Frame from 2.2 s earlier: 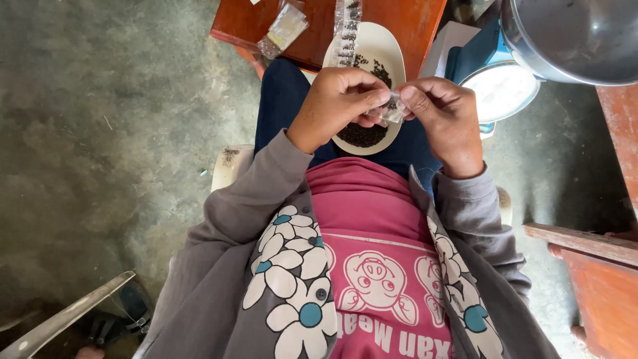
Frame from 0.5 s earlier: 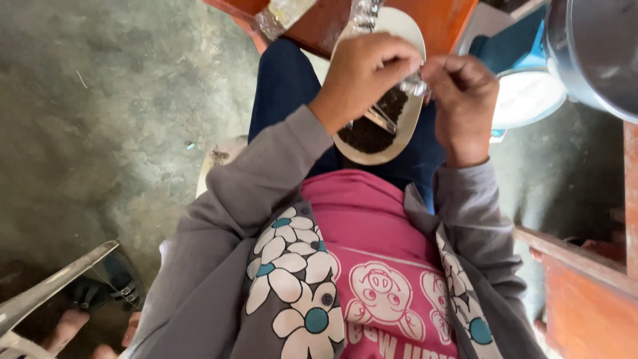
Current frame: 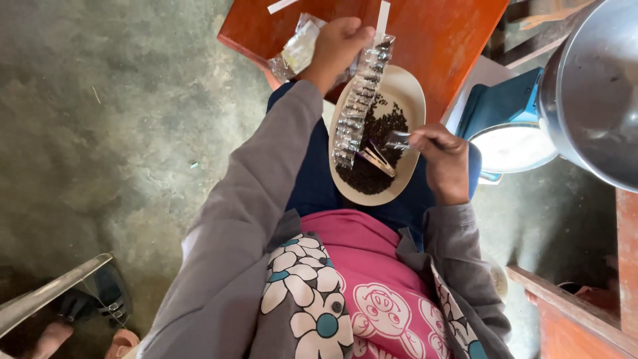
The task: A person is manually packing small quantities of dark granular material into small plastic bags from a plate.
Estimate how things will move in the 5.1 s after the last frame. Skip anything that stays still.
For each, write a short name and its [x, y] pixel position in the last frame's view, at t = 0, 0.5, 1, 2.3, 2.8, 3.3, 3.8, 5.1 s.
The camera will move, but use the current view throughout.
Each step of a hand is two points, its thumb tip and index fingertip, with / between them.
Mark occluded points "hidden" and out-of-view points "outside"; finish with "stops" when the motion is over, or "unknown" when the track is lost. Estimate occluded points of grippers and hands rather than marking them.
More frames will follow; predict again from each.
small filled plastic packet: [398, 141] [413, 95] [404, 119] [407, 158] [407, 153] [377, 131] [377, 142] hidden
strip of filled packets on white card: [361, 100] [382, 118] [392, 133] [392, 159] [391, 155] [360, 139] [366, 144] [389, 160]
purple metal stapler: [377, 160] [377, 160] [377, 160] [377, 160] [377, 160] [373, 159] [414, 141] [409, 167]
left hand: [369, 31]/[358, 19] [410, 79]/[421, 74] [413, 111]/[402, 114] [402, 141]/[408, 140] [397, 138]/[399, 138] [365, 115]/[363, 124] [370, 120]/[345, 137] [396, 151]/[402, 142]
right hand: [411, 137]/[412, 136] [426, 92]/[428, 92] [419, 109]/[422, 105] [415, 139]/[423, 144] [441, 142]/[423, 137] [374, 158]/[381, 153] [416, 150]/[412, 138] [393, 172]/[420, 166]

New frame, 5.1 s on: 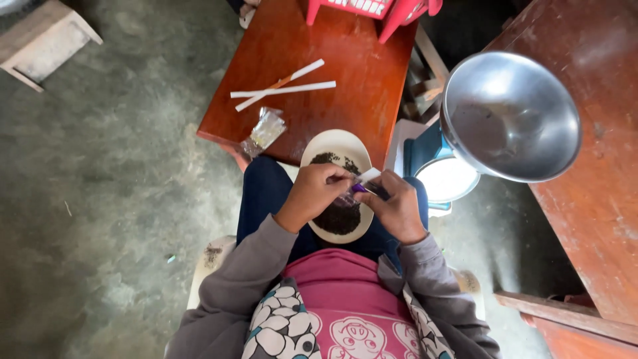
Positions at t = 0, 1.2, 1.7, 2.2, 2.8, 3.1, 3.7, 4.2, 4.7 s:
strip of filled packets on white card: [349, 193] [379, 133] [355, 102] [358, 100] [351, 107] stops
purple metal stapler: [363, 188] [428, 165] [409, 146] [410, 145] [391, 150] [380, 148] [372, 148] [366, 148] [365, 149]
tiny block of staples: hidden hidden hidden hidden [281, 80] [281, 80] [281, 80] [269, 81] [259, 82]
left hand: [349, 178]/[353, 172] [375, 110]/[378, 107] [309, 53]/[309, 32] [332, 53]/[330, 51] [232, 95]/[235, 88] [249, 98]/[250, 93] [256, 110]/[266, 101] [279, 87]/[275, 86] [254, 84]/[258, 75]
right hand: [353, 196]/[371, 188] [402, 163]/[404, 146] [382, 151]/[393, 144] [388, 145]/[398, 143] [380, 150]/[388, 151] [371, 151]/[385, 135] [363, 151]/[373, 137] [358, 151]/[366, 137] [357, 149]/[367, 138]

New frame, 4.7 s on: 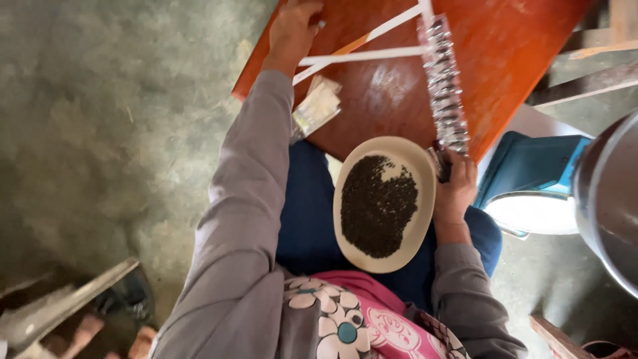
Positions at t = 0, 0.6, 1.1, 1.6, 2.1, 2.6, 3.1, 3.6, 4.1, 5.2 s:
purple metal stapler: [439, 163] [437, 162] [438, 160] hidden hidden hidden hidden [445, 208] stops
pack of empty plastic bags: [316, 109] [318, 107] [338, 95] [324, 104] [319, 99] [333, 97] [357, 130] [381, 234] [393, 250] [356, 289]
left hand: [314, 25]/[323, 11] [324, 131]/[303, 88] [351, 110]/[331, 71] [306, 104]/[303, 87] [307, 104]/[301, 79] [325, 111]/[317, 87] [350, 159]/[353, 109] [369, 251]/[397, 215] [337, 328]/[392, 215] [369, 313]/[380, 292]
right hand: [427, 160]/[448, 150] [426, 161]/[443, 150] [426, 161]/[446, 147] [391, 120]/[400, 97] [377, 102]/[375, 88] [374, 94]/[383, 91] [421, 176]/[431, 179] [391, 234]/[394, 228] [410, 256]/[409, 248] [384, 292]/[386, 285]

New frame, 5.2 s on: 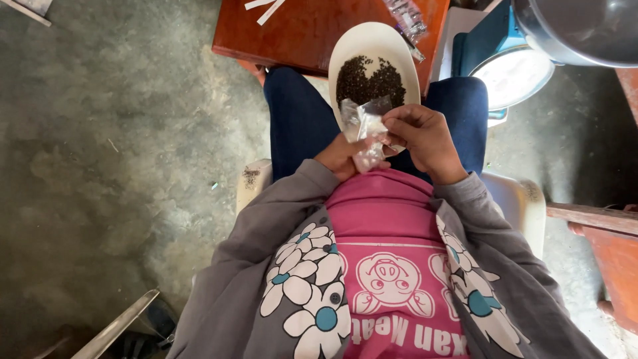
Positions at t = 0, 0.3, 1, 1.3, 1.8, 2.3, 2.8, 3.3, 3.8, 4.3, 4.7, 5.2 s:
pack of empty plastic bags: [364, 133] [360, 131] [343, 116] [350, 118] [344, 117] [336, 113] [338, 114] [342, 116] [341, 116] [341, 114] [330, 112] [336, 113]
small clear plastic bag: [379, 110] [383, 116] [399, 127] [384, 120] [383, 121] [396, 128] [392, 131] [386, 133] [380, 134] [379, 133] [381, 125] [382, 121]
small clear plastic bag: hidden hidden [369, 119] [368, 117] [367, 114] [365, 110] [367, 111] [371, 110] [367, 109] [370, 109] [356, 104] [362, 106]
left hand: [381, 138]/[384, 127] [384, 154]/[386, 132] [363, 126]/[364, 116] [387, 137]/[379, 116] [377, 131]/[371, 112] [366, 123]/[360, 107] [368, 124]/[363, 109] [371, 125]/[365, 109] [367, 123]/[364, 108] [370, 123]/[363, 108] [366, 119]/[357, 103] [367, 122]/[359, 109]
right hand: [387, 122]/[387, 116] [389, 120]/[388, 114] [397, 123]/[412, 86] [383, 134]/[402, 82] [397, 117]/[393, 110] [395, 121]/[400, 117] [397, 117]/[394, 113] [389, 115]/[390, 115] [381, 124]/[381, 121] [383, 124]/[381, 120] [391, 117]/[392, 113] [395, 111]/[395, 108]

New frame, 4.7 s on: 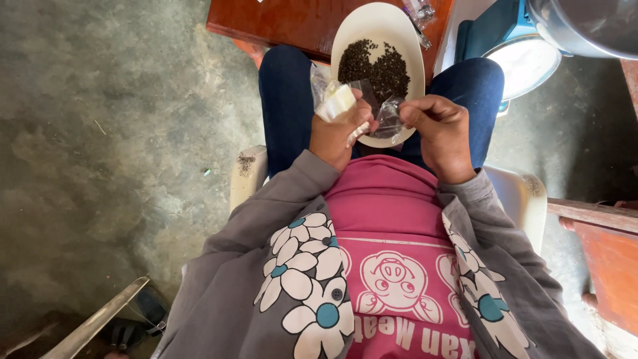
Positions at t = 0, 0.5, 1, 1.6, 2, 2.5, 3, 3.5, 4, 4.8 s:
pack of empty plastic bags: [334, 102] [340, 103] [344, 106] [318, 103] [319, 100] [306, 91] [327, 95] [334, 100] [338, 100] [339, 99]
small clear plastic bag: [388, 118] [389, 114] [387, 115] [398, 90] [388, 84] [373, 74] stops
small clear plastic bag: [362, 95] [367, 96] [370, 99] [346, 93] [348, 96] [341, 94] [355, 95] [370, 105] [376, 117] [374, 122]
left hand: [372, 111]/[363, 94] [373, 114]/[364, 100] [375, 118]/[367, 105] [349, 104]/[340, 98] [348, 107]/[340, 98] [335, 95]/[329, 89] [355, 106]/[345, 94] [362, 112]/[351, 97] stops
right hand: [399, 109]/[401, 106] [403, 104]/[403, 100] [399, 107]/[399, 107] [410, 82]/[408, 79] [377, 66]/[373, 58] [419, 91]/[416, 62] [380, 83]/[375, 74] [371, 92]/[368, 89] [369, 95]/[374, 94] [369, 103]/[381, 98]

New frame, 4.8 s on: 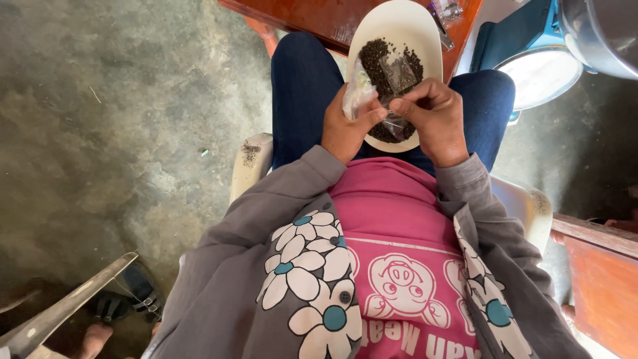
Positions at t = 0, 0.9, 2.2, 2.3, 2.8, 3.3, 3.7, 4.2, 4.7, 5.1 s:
pack of empty plastic bags: [359, 94] [367, 94] [355, 91] [364, 94] [360, 97] [375, 103] [360, 107] [362, 109] [365, 97] [376, 103]
small clear plastic bag: [394, 122] [395, 117] [369, 65] stops
small clear plastic bag: hidden hidden hidden hidden [400, 113] [398, 130] [406, 108] [403, 118] [397, 118] [400, 129]
left hand: [384, 108]/[372, 91] [393, 113]/[378, 91] [384, 99]/[374, 84] [391, 104]/[381, 90] [391, 112]/[381, 96] [403, 120]/[399, 100] [378, 111]/[391, 86] [386, 112]/[390, 92] [396, 121]/[388, 94] [405, 133]/[396, 102]
right hand: [391, 101]/[403, 97] [401, 94]/[399, 91] [389, 95]/[393, 93] [386, 96]/[391, 98] [414, 97]/[417, 90] [393, 109]/[398, 102] [423, 95]/[434, 81] [416, 102]/[428, 87] [404, 106]/[403, 102] [400, 109]/[407, 109]

